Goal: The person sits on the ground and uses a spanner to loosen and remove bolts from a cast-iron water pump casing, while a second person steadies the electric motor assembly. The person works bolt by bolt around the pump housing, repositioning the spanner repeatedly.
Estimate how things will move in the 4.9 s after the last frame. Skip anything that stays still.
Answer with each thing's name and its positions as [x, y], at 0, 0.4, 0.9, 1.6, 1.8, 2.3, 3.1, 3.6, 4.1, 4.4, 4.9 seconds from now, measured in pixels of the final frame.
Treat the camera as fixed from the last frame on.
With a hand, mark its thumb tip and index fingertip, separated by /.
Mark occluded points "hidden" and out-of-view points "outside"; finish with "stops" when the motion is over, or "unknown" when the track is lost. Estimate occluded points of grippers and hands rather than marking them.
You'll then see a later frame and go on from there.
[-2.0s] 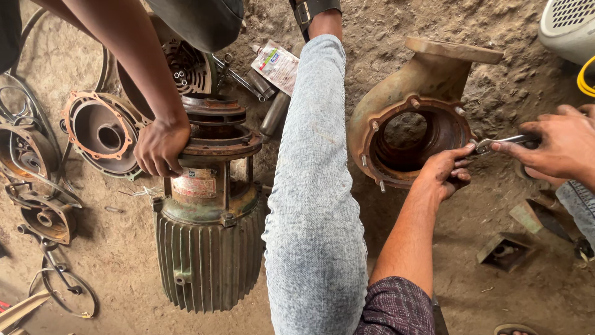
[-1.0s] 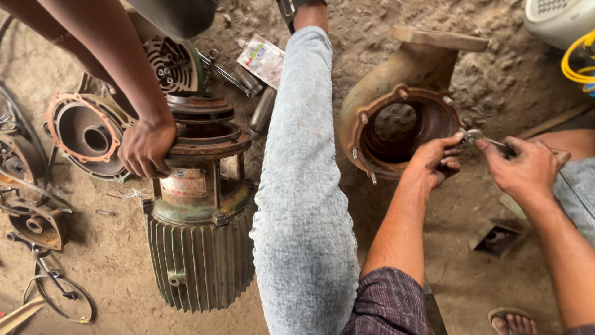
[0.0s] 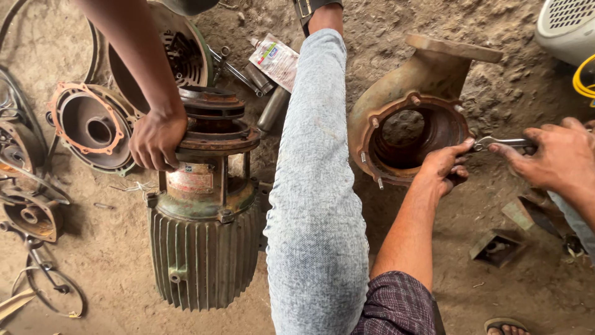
steel open-ended spanner: [504, 142] [500, 153] [483, 169] [509, 147] [503, 156] [503, 156] [486, 169] [505, 150] [478, 164] [496, 169] [504, 145]
right hand: [497, 152]/[534, 148] [484, 155]/[514, 157] [486, 158]/[470, 171] [498, 156]/[530, 160] [490, 158]/[513, 161] [492, 158]/[514, 172] [487, 164]/[486, 184] [492, 157]/[522, 170] [482, 157]/[472, 175] [489, 162]/[502, 174] [492, 151]/[522, 147]

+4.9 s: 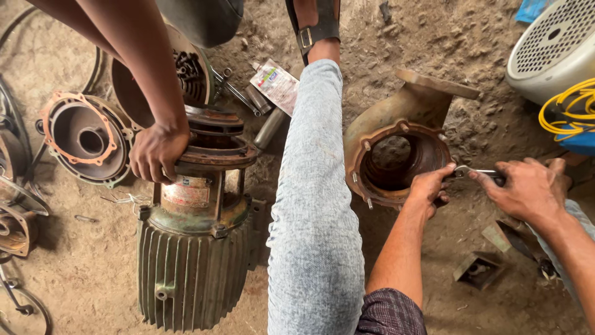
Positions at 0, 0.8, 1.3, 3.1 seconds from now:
steel open-ended spanner: [482, 172] [464, 183] [479, 178] hidden
left hand: [454, 162]/[452, 173] [458, 161]/[453, 173] [455, 163]/[451, 175] [462, 175]/[455, 168]
right hand: [472, 177]/[498, 174] [465, 172]/[464, 194] [467, 178]/[493, 176] [409, 167]/[430, 167]

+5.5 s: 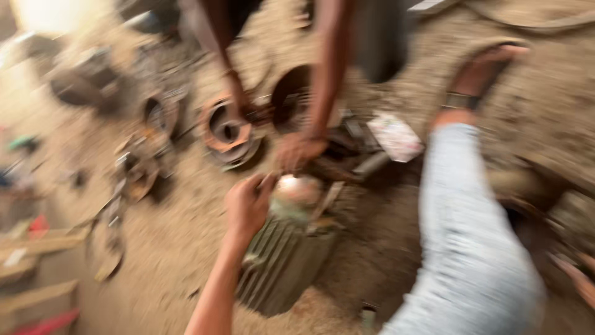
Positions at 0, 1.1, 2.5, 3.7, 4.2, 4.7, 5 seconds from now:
steel open-ended spanner: hidden hidden hidden [570, 284] [580, 287] [583, 284] [575, 282]
left hand: [275, 177]/[270, 185] outside [399, 134]/[389, 119] [546, 277]/[550, 283] [570, 271]/[562, 283] [570, 278]/[553, 277] [559, 281]/[545, 275]

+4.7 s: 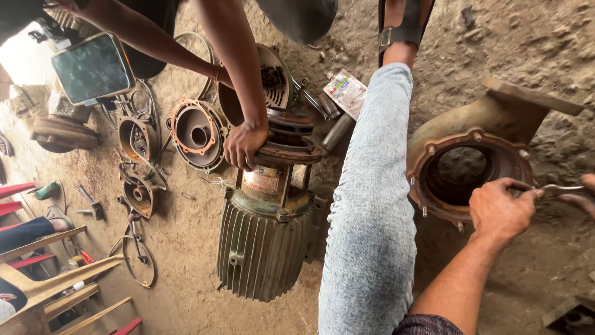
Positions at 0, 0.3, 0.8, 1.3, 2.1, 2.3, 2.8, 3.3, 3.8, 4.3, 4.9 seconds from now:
steel open-ended spanner: [568, 190] [557, 191] [562, 197] [552, 209] [560, 207] [552, 202] [546, 203] [535, 215] [557, 220] [572, 206] [594, 220]
rusty cast-iron pump casing: [474, 156] [474, 156] [474, 156] [474, 156] [476, 151] [477, 149] [477, 148] [475, 150] [477, 151] [481, 145] [481, 142]
left hand: [541, 190]/[527, 192] [534, 195]/[522, 191] [535, 198]/[527, 195] [527, 205]/[520, 198] [521, 209]/[517, 191] [523, 209]/[516, 195] [521, 204]/[513, 196] [516, 202]/[511, 195] [510, 195]/[501, 189] [528, 205]/[518, 202] [540, 208]/[534, 212]
right hand: [530, 192]/[546, 180] [554, 208]/[563, 183] [570, 212]/[590, 198] [558, 221]/[583, 221] [549, 220]/[588, 214] [554, 220]/[587, 204] [552, 216]/[582, 216] [529, 226]/[550, 230] [537, 219]/[574, 234] [563, 218]/outside [585, 229]/outside

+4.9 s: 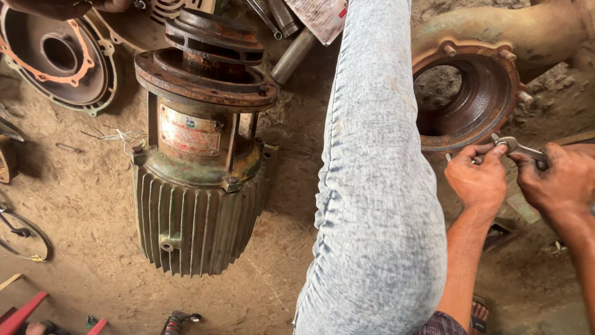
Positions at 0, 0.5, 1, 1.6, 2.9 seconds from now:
steel open-ended spanner: [528, 152] [505, 159] [524, 144] [515, 147] [504, 138]
left hand: [502, 146]/[493, 149] [500, 145]/[489, 142] [498, 151]/[486, 145] [501, 147]/[492, 137] [478, 144]/[473, 132]
right hand: [519, 160]/[545, 173] [495, 160]/[506, 179] [521, 158]/[554, 154] [507, 154]/[533, 165] [497, 153]/[524, 148]

